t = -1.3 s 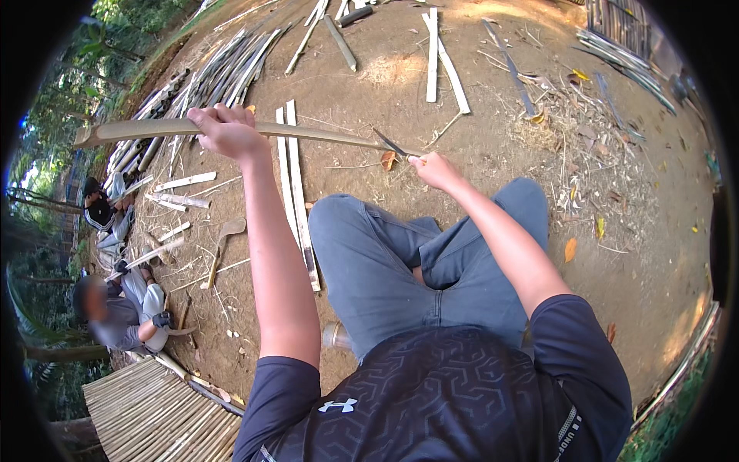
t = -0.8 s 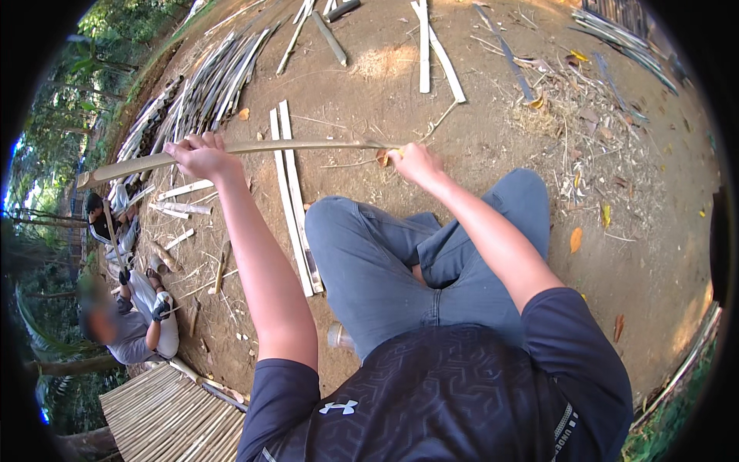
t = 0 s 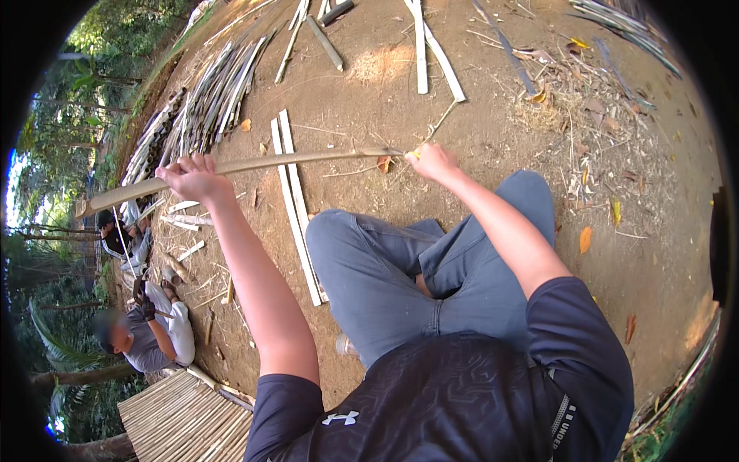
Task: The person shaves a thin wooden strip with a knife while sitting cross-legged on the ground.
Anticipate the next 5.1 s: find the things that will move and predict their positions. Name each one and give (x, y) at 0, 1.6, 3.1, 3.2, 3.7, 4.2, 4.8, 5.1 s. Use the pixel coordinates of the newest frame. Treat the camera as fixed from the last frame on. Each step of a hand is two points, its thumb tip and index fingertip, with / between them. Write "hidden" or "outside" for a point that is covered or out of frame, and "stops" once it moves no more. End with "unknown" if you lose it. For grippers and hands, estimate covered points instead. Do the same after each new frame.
long thin bamboo strip: (242, 165) (263, 142) (264, 112) (267, 113) (270, 116) (270, 114) (272, 120) (269, 121)
yellow-handled knife: (406, 155) (430, 155) (423, 153) (434, 158) (433, 158) (437, 158) (428, 154) (415, 152)
left hand: (158, 176)/(182, 174) (162, 141)/(185, 132) (155, 97)/(180, 102) (155, 98)/(181, 103) (150, 100)/(174, 108) stops
right hand: (406, 157)/(417, 162) (431, 158)/(440, 163) (431, 159)/(438, 168) (430, 159)/(437, 168) (422, 157)/(426, 164) (427, 159)/(429, 165) (423, 158)/(424, 162) (418, 157)/(420, 161)

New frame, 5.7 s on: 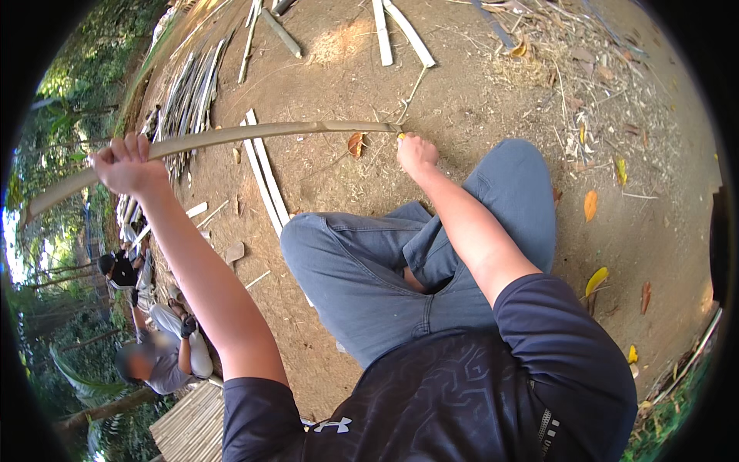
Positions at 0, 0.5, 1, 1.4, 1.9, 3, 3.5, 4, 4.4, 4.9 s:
long thin bamboo strip: (210, 137) (198, 133) (184, 131) (170, 139) (191, 156) (193, 150) (197, 150) (203, 145) (209, 132) (218, 136)
yellow-handled knife: (400, 134) (428, 135) (433, 128) (445, 133) (440, 136) (389, 134) (375, 140) (365, 137) (362, 126) (374, 134)
left hand: (94, 156)/(114, 160) (95, 143)/(120, 151) (98, 110)/(130, 122) (72, 140)/(100, 151) (92, 161)/(124, 150) (88, 170)/(115, 154) (86, 168)/(109, 154) (92, 160)/(109, 156) (91, 155)/(108, 151) (99, 163)/(112, 159)
right hand: (410, 149)/(413, 151) (423, 144)/(434, 150) (436, 136)/(431, 150) (443, 139)/(434, 152) (439, 141)/(433, 154) (391, 145)/(400, 153) (386, 145)/(395, 153) (381, 150)/(390, 157) (362, 141)/(371, 148) (372, 146)/(381, 157)

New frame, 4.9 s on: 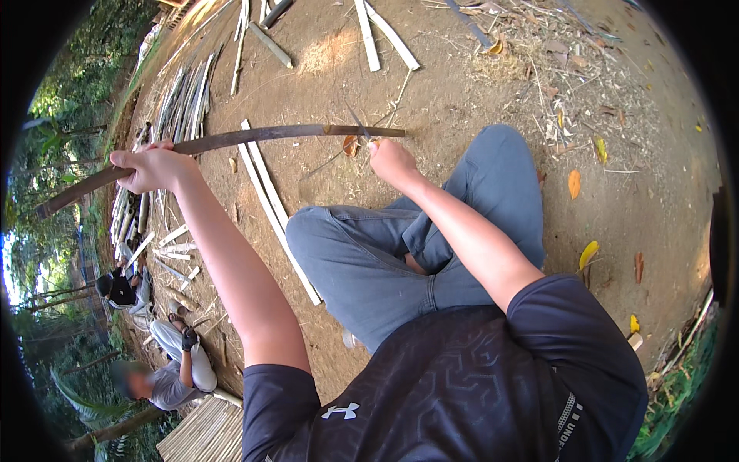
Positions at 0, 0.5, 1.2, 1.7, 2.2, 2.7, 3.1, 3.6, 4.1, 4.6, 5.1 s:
long thin bamboo strip: (225, 140) (227, 147) (226, 141) (220, 148) (217, 149) (224, 152) (226, 156) (227, 147) (222, 147) (218, 142) (214, 149)
yellow-handled knife: (365, 134) (376, 133) (409, 137) (387, 134) (365, 138) (378, 138) (374, 137) (405, 138) (402, 142) (364, 129) (346, 130)
left hand: (112, 162)/(122, 163) (112, 169)/(119, 168) (110, 164)/(119, 163) (111, 168)/(128, 167) (115, 161)/(122, 163) (114, 168)/(121, 167) (119, 176)/(123, 173) (117, 171)/(122, 171) (111, 163)/(124, 161) (112, 158)/(124, 154) (121, 162)/(133, 160)
right hand: (364, 145)/(373, 155) (378, 139)/(387, 146) (402, 144)/(408, 149) (390, 143)/(397, 150) (382, 146)/(389, 156) (385, 139)/(392, 147) (386, 143)/(392, 150) (399, 140)/(406, 147) (406, 146)/(412, 154) (366, 140)/(373, 147) (354, 141)/(365, 149)

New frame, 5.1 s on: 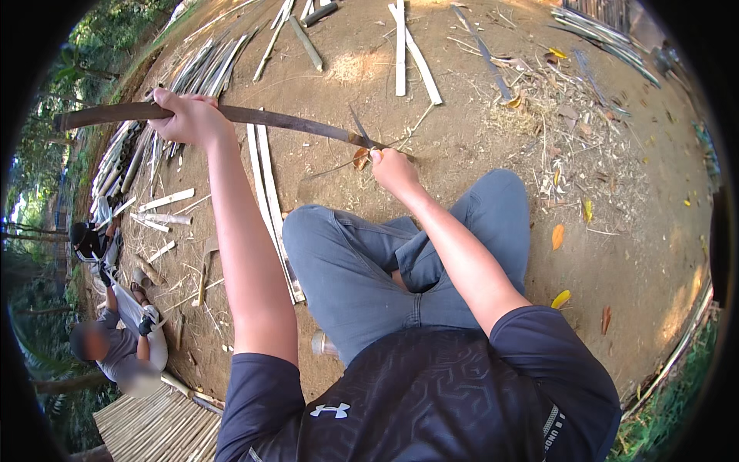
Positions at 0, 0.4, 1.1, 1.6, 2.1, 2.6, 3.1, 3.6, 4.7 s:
long thin bamboo strip: (252, 115) (253, 114) (256, 107) (258, 94) (266, 84) (265, 81) (254, 101) (260, 90) (253, 102)
yellow-handled knife: (368, 141) (389, 146) (374, 143) (393, 150) (407, 153) (380, 134) (377, 138) (402, 146) (466, 170)
left hand: (157, 92)/(167, 97) (159, 93)/(166, 96) (161, 73)/(172, 85) (176, 55)/(195, 66) (184, 43)/(204, 50) (184, 39)/(202, 50) (169, 66)/(187, 74) (176, 55)/(197, 64) (168, 67)/(188, 74)
right hand: (374, 153)/(380, 163) (388, 154)/(394, 164) (386, 153)/(391, 167) (399, 164)/(403, 172) (410, 157)/(414, 170) (387, 146)/(390, 156) (380, 146)/(386, 157) (403, 150)/(407, 163) (469, 168)/(455, 177)

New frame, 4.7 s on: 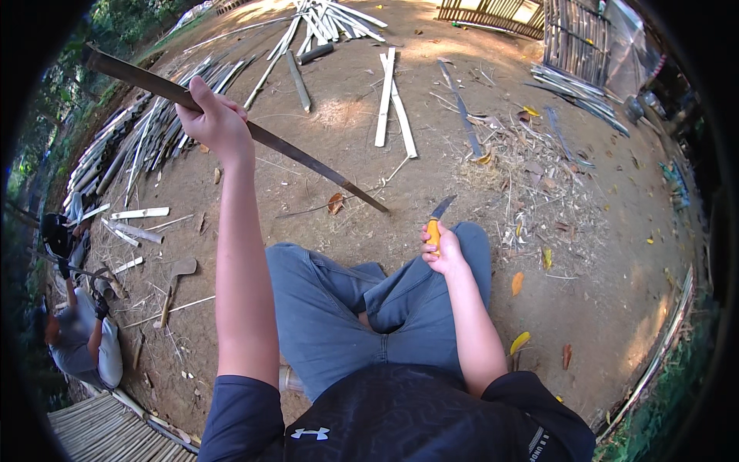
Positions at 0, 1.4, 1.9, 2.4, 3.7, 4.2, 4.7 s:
long thin bamboo strip: (261, 135) (250, 152) (245, 157) (246, 156) (255, 144) (247, 148) (249, 149)
yellow-handled knife: (435, 222) (348, 198) (349, 200) (370, 208) (350, 193) (352, 195) (393, 219)
left hand: (194, 79)/(206, 91) (163, 102)/(163, 109) (159, 112)/(156, 118) (163, 111)/(159, 115) (178, 92)/(184, 100) (174, 103)/(181, 110) (176, 103)/(184, 114)
right hand: (438, 220)/(424, 228) (358, 207)/(361, 214) (357, 208)/(360, 216) (372, 214)/(376, 221) (358, 203)/(361, 215) (356, 207)/(359, 218) (394, 221)/(400, 227)

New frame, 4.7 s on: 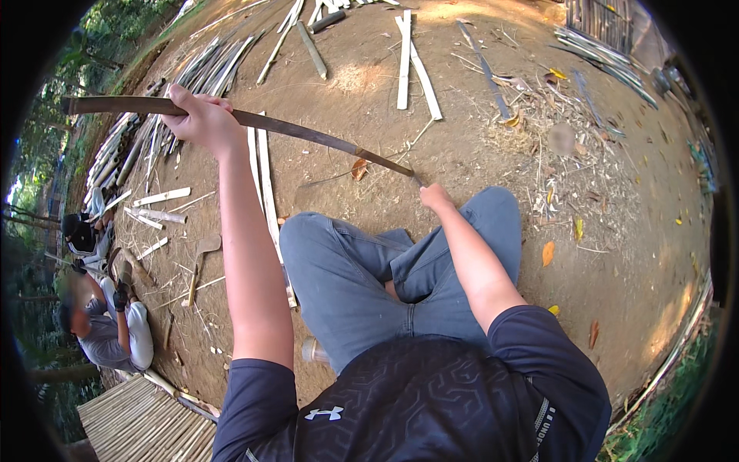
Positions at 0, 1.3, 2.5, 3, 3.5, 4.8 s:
long thin bamboo strip: (257, 121) (283, 80) (269, 108) (278, 103) (260, 115) (296, 96)
yellow-handled knife: (420, 184) (394, 146) (359, 150) (375, 159) (365, 162) (384, 154)
left hand: (174, 87)/(185, 96) (224, 30)/(216, 27) (212, 62)/(201, 66) (217, 56)/(207, 60) (199, 81)/(189, 85) (244, 35)/(239, 39)
right hand: (421, 186)/(428, 192) (395, 159)/(392, 171) (368, 168)/(374, 169) (379, 168)/(386, 169) (369, 168)/(366, 179) (386, 164)/(397, 163)

